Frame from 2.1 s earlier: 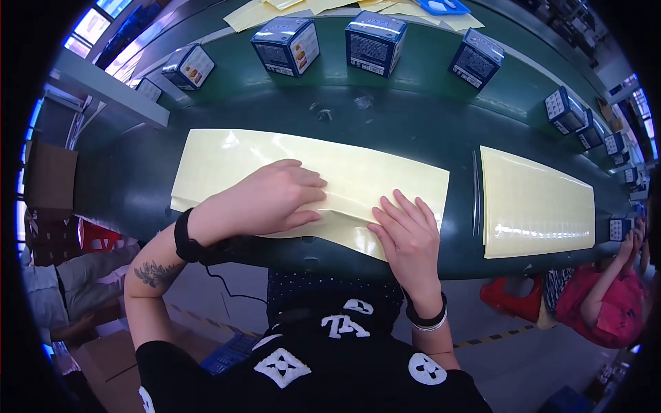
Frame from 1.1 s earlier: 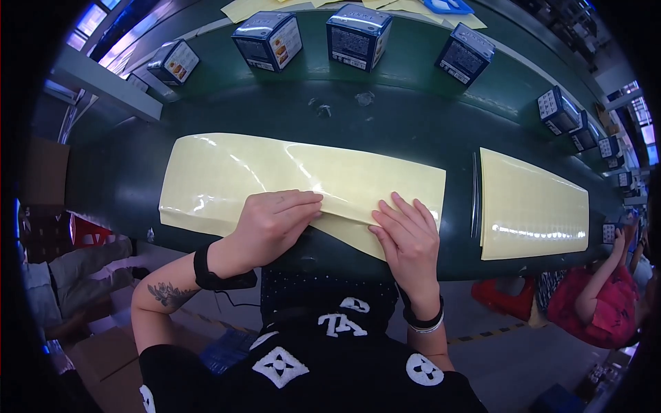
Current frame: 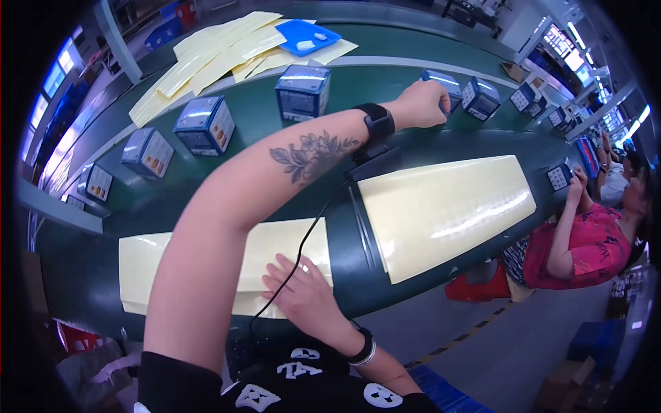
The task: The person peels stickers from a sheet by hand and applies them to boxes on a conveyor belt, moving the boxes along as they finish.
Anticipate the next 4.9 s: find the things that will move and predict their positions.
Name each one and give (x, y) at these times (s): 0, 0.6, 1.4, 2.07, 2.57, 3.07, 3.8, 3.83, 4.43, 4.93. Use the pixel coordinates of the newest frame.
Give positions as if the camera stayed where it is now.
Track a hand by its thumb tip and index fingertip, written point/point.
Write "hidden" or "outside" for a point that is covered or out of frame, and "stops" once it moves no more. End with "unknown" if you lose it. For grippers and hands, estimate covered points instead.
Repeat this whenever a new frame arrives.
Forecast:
yellow sticker sheet: (253, 266) (195, 265) (231, 272) (226, 254) (239, 261) (247, 267) (275, 253) (279, 252) (247, 255) (240, 255)
left hand: (443, 123)/(442, 113) (443, 100)/(439, 95) (413, 112)/(420, 96) (226, 299)/(221, 277) (256, 297)/(253, 278) (260, 299)/(262, 290) (249, 290)/(251, 288) (251, 291)/(252, 290) (262, 284)/(258, 281) (265, 283)/(261, 282)
right hand: (268, 295)/(268, 278) (269, 297)/(271, 277) (279, 297)/(279, 283) (287, 290)/(282, 263) (266, 295)/(265, 273) (277, 295)/(273, 285) (272, 288)/(268, 276) (271, 288)/(267, 276) (284, 284)/(282, 272) (289, 282)/(290, 267)

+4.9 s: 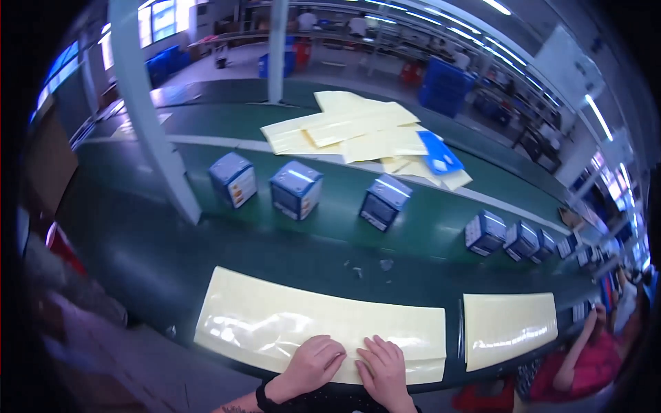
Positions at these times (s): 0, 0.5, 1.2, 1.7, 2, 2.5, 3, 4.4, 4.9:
yellow sticker sheet: (325, 323) (357, 331) (331, 332) (346, 335) (361, 333) (399, 333) (398, 332) (422, 334) (422, 335)
left hand: (344, 356)/(342, 354) (337, 366)/(338, 364) (366, 366)/(364, 362) (373, 369)/(374, 366) (377, 375)/(380, 373) (379, 374)/(385, 373) (383, 372)/(389, 371) (401, 374)/(407, 373) (406, 374)/(413, 372)
right hand: (363, 360)/(368, 348) (353, 363)/(357, 357) (370, 367)/(373, 356) (381, 366)/(385, 353) (383, 372)/(386, 361) (382, 370)/(385, 361) (387, 370)/(390, 361) (409, 373)/(412, 369) (415, 371)/(419, 359)

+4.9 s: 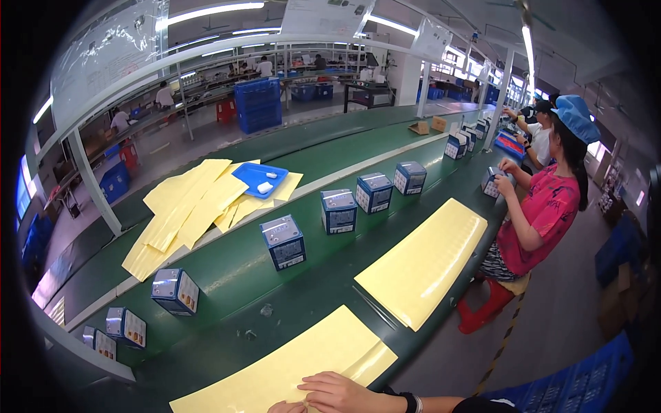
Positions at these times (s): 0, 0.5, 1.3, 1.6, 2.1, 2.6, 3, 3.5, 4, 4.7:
yellow sticker sheet: (289, 372) (298, 369) (305, 362) (307, 361) (313, 359) (319, 369) (324, 370) (337, 357) (344, 349) (355, 338)
right hand: (311, 402)/(304, 392) (317, 397)/(312, 387) (325, 397)/(317, 387) (329, 395)/(322, 384) (336, 395)/(329, 385) (356, 387)/(343, 372) (361, 386)/(346, 369) (360, 382)/(346, 363) unknown

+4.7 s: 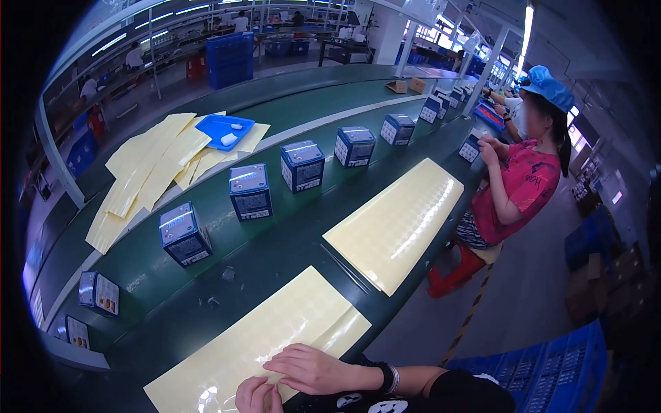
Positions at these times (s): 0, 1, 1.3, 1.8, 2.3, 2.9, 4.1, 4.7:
yellow sticker sheet: (263, 343) (273, 348) (275, 342) (286, 337) (288, 342) (286, 346) (273, 332) (309, 319)
left hand: (275, 389)/(269, 383) (248, 243)/(243, 231) (237, 208)/(233, 200) (243, 204)/(238, 196) (240, 201)/(236, 196) (241, 204)/(241, 189) (322, 324)/(291, 312) (333, 342)/(304, 328)
right hand: (282, 381)/(265, 363) (301, 363)/(288, 345) (302, 363)/(289, 346) (309, 357)/(297, 340) (317, 354)/(306, 339) (329, 347)/(317, 334) (341, 302)/(338, 301) (344, 325)/(342, 321)

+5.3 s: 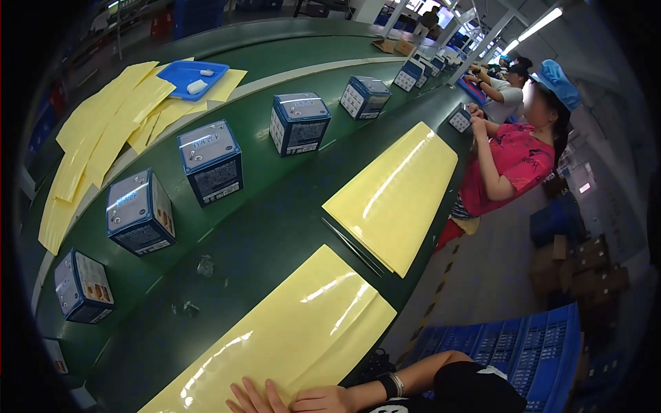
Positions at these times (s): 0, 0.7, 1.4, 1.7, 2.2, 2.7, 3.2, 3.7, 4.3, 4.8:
yellow sticker sheet: (274, 356) (286, 344) (291, 329) (295, 323) (299, 315) (294, 312) (302, 299) (326, 283) (339, 266) (351, 257)
left hand: (294, 406)/(269, 378) (303, 394)/(280, 367) unknown
right hand: outside outside/(301, 410) (319, 403)/(310, 398) (321, 397)/(312, 391) (328, 390)/(318, 384) (371, 272)/(382, 234) (375, 253)/(390, 217) (410, 216)/(410, 187) (399, 250)/(392, 237) (344, 312)/(323, 282)

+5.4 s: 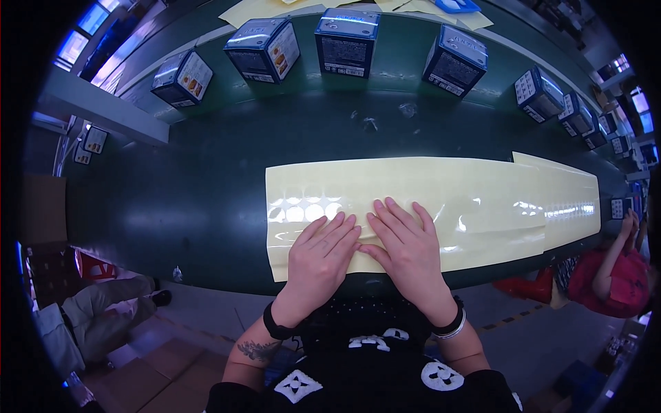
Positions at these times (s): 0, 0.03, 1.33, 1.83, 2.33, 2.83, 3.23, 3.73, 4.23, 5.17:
yellow sticker sheet: (418, 210) (419, 208) (444, 210) (452, 210) (460, 210) (467, 209) (475, 211) (481, 211) (482, 211) (499, 207)
left hand: (351, 245)/(357, 226) (352, 244)/(358, 227) (334, 61)/(328, 50) (335, 48)/(330, 41) (339, 43)/(336, 34) (352, 44)/(352, 36) (350, 49)/(353, 25) (408, 250)/(414, 225) (414, 256)/(429, 241) (437, 58)/(412, 13)
right hand: (364, 248)/(371, 215) (365, 248)/(372, 216) (383, 263)/(397, 218) unknown

